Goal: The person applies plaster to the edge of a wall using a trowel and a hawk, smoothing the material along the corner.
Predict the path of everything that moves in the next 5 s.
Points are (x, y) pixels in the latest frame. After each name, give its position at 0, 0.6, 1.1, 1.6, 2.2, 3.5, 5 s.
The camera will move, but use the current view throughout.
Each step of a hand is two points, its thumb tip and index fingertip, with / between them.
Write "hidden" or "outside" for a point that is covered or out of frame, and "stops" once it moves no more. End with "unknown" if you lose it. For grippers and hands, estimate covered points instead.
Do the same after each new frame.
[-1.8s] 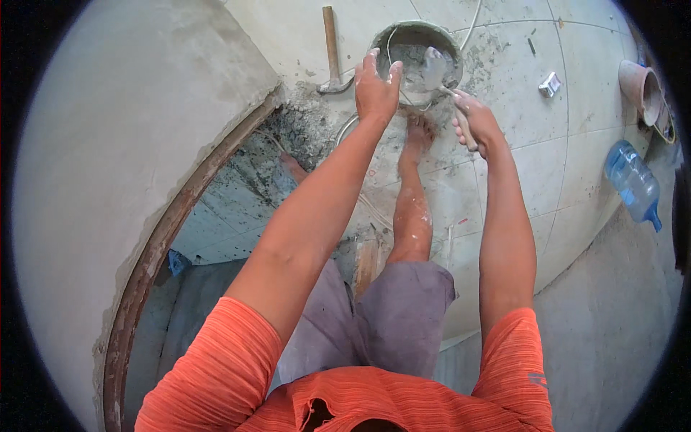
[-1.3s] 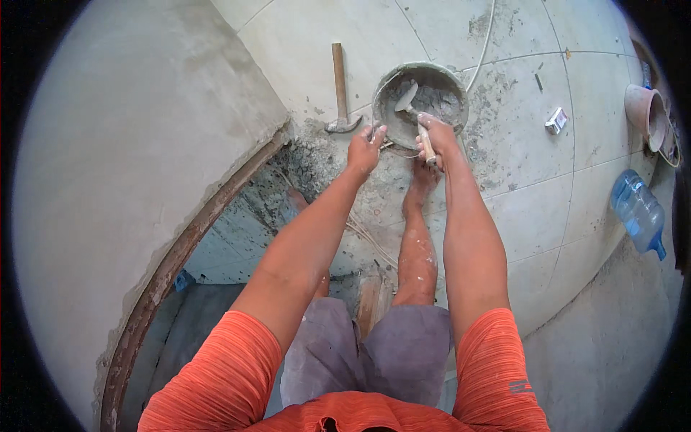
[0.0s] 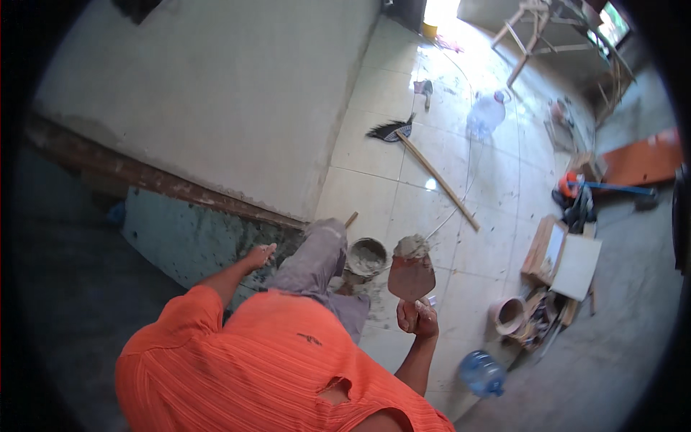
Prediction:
steel trowel with wooden handle: (411, 283) (482, 137) (496, 62) (489, 89) (479, 97) (436, 154) (513, 92)
red plaster-stained flat hawk sheet: (420, 87) (420, 87) (420, 87) (420, 87) (425, 87) (487, 279) (567, 79)
left hand: (274, 244)/(273, 254) (337, 209)/(329, 218) (390, 86)/(389, 92) (417, 103)/(410, 108) (416, 96)/(410, 95) (465, 279)/(452, 273) (557, 106)/(542, 99)
right hand: (416, 301)/(401, 298) (471, 161)/(456, 156) (485, 71)/(475, 68) (475, 93)/(472, 93) (469, 97)/(467, 104) (464, 183)/(449, 188) (515, 94)/(508, 86)

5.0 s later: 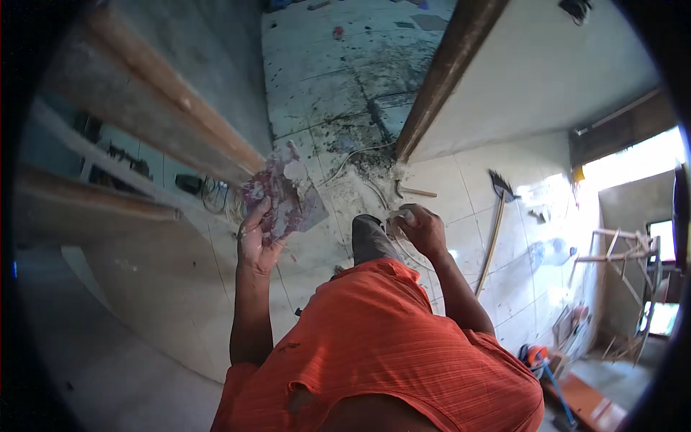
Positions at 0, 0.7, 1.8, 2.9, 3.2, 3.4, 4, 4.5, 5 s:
steel trowel with wooden handle: (397, 216) (500, 190) (225, 232) (220, 222) (193, 192) (214, 208) (233, 208) (188, 178) (183, 178)
red plaster-stained flat hawk sheet: (283, 199) (446, 121) (179, 128) (179, 139) (192, 120) (181, 132) (185, 133) (193, 136) (185, 154)
left hand: (267, 205)/(275, 188) (425, 126)/(420, 103) (184, 109)/(196, 109) (181, 131)/(197, 104) (199, 92)/(212, 91) (185, 107)/(199, 104) (187, 106)/(204, 106) (199, 112)/(212, 121) (198, 129)/(208, 140)
right hand: (397, 220)/(403, 206) (541, 225)/(542, 193) (206, 254)/(233, 255) (202, 246)/(229, 257) (179, 232)/(207, 236) (195, 236)/(223, 247) (208, 234)/(238, 245) (173, 220)/(204, 224) (171, 226)/(201, 229)

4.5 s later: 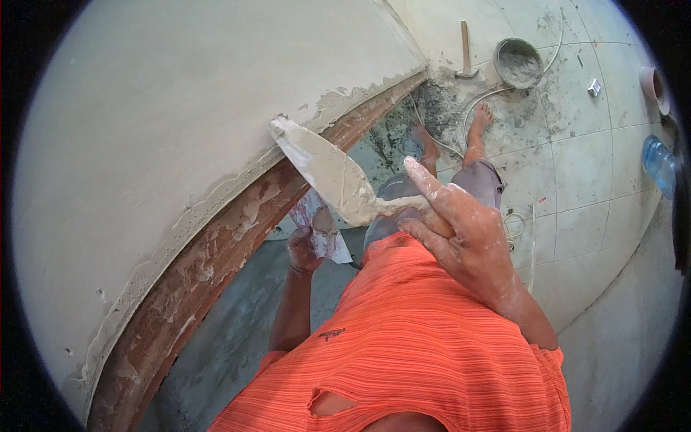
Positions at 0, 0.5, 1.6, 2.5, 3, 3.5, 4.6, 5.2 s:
steel trowel with wooden handle: (345, 189) (345, 197) (466, 225) (369, 148) (349, 161) (368, 122) (389, 119) (458, 154)
red plaster-stained flat hawk sheet: (321, 225) (339, 233) (414, 155) (395, 192) (396, 186) (392, 192) (398, 188) (411, 178)
left hand: (302, 231)/(317, 217) (322, 232)/(337, 222) (402, 172)/(409, 170) (377, 184)/(388, 179) (379, 186)/(396, 182) (380, 186)/(390, 181) (386, 182)/(396, 176) (398, 175)/(409, 172)
right hand: (411, 231)/(415, 164) (420, 237)/(423, 170) (495, 253)/(486, 227) (418, 184)/(426, 141) (411, 194)/(413, 147) (419, 158)/(421, 120) (432, 153)/(438, 119) (484, 198)/(487, 161)

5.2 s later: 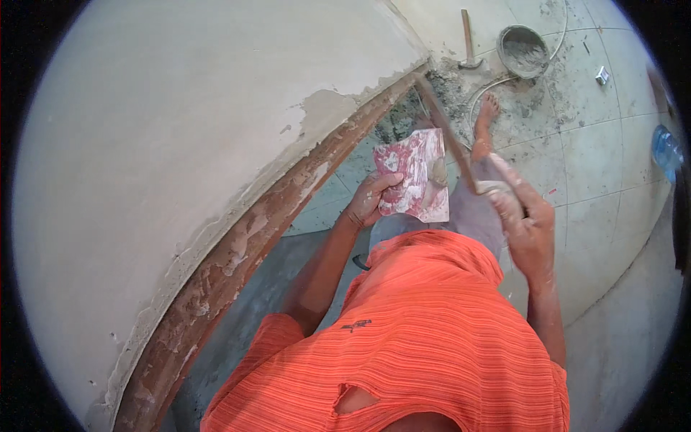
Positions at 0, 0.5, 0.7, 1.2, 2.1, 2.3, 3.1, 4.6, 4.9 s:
steel trowel with wooden handle: (459, 157) (474, 206) (466, 239) (390, 130) (359, 136) (324, 182) (328, 173) (401, 168) (479, 169)
red plaster-stained flat hawk sheet: (413, 177) (424, 162) (424, 153) (410, 173) (413, 176) (414, 161) (413, 156) (420, 158) (425, 157)
left hand: (400, 175)/(411, 170) (416, 163)/(423, 154) (416, 159)/(421, 150) (402, 171)/(409, 165) (401, 172)/(409, 168) (392, 181)/(404, 174) (405, 174)/(409, 165) (410, 162)/(415, 164) (415, 157)/(424, 152)
right hand: (488, 202)/(490, 162) (511, 230)/(516, 203) (502, 250)/(499, 222) (432, 151)/(429, 126) (410, 162)/(410, 130) (397, 202)/(393, 160) (396, 195)/(392, 151) (431, 183)/(434, 145) (495, 201)/(486, 192)

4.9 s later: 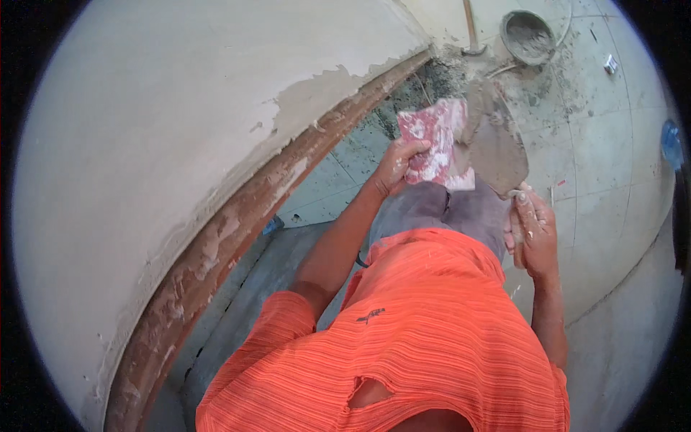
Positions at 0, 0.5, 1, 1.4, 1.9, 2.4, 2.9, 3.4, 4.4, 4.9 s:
steel trowel with wooden handle: (500, 157) (490, 189) (453, 195) (342, 145) (280, 214) (361, 116) (294, 182) (320, 140) (491, 189) (381, 169)
red plaster-stained flat hawk sheet: (436, 145) (443, 137) (426, 111) (415, 150) (419, 136) (417, 159) (424, 133) (422, 142) (440, 133) (435, 121)
left hand: (426, 145)/(434, 139) (434, 132)/(440, 126) (414, 124)/(417, 120) (405, 149)/(415, 145) (399, 159)/(414, 154) (409, 149)/(418, 148) (410, 159)/(421, 154) (421, 159)/(429, 154) (426, 128)/(435, 122) (421, 134)/(429, 128)
right hand: (520, 193)/(507, 183) (523, 228)/(529, 205) (481, 235)/(468, 215) (400, 171)/(396, 142) (359, 227)/(353, 181) (408, 146)/(414, 115) (375, 213)/(366, 171) (384, 169)/(384, 132) (533, 223)/(538, 192) (440, 210)/(432, 167)

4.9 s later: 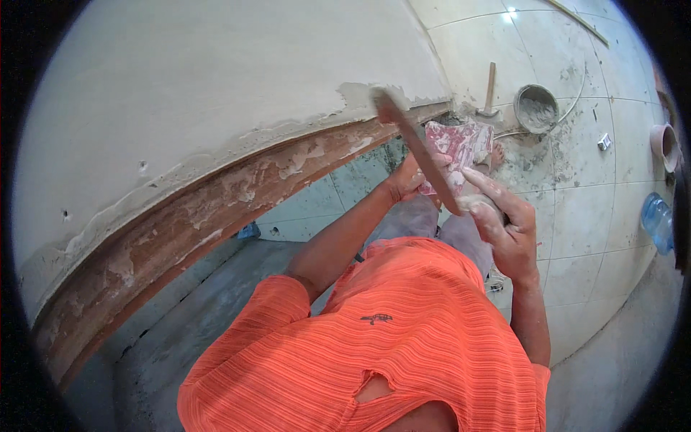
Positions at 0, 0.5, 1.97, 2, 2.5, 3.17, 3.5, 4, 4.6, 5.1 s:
steel trowel with wooden handle: (430, 167) (363, 160) (404, 119) (402, 121) (366, 183) (531, 226) (579, 223) (573, 193) (594, 206) (647, 233)
red plaster-stained flat hawk sheet: (459, 153) (448, 155) (449, 171) (449, 171) (460, 166) (484, 164) (503, 116) (521, 105) (561, 190) (573, 82)
left hand: (445, 161)/(452, 159) (438, 169)/(445, 164) (440, 170)/(448, 172) (438, 172)/(447, 173) (442, 168)/(451, 167) (471, 146)/(484, 137) (484, 136)/(491, 118) (514, 143)/(520, 122) (536, 187)/(562, 154) (552, 105)/(550, 57)
right hand: (473, 209)/(469, 176) (423, 199)/(427, 158) (450, 157)/(450, 138) (447, 159)/(447, 138) (447, 220)/(448, 167) (552, 259)/(562, 241) (571, 265)/(560, 255) (570, 237)/(551, 231) (602, 237)/(608, 241) (636, 268)/(607, 274)

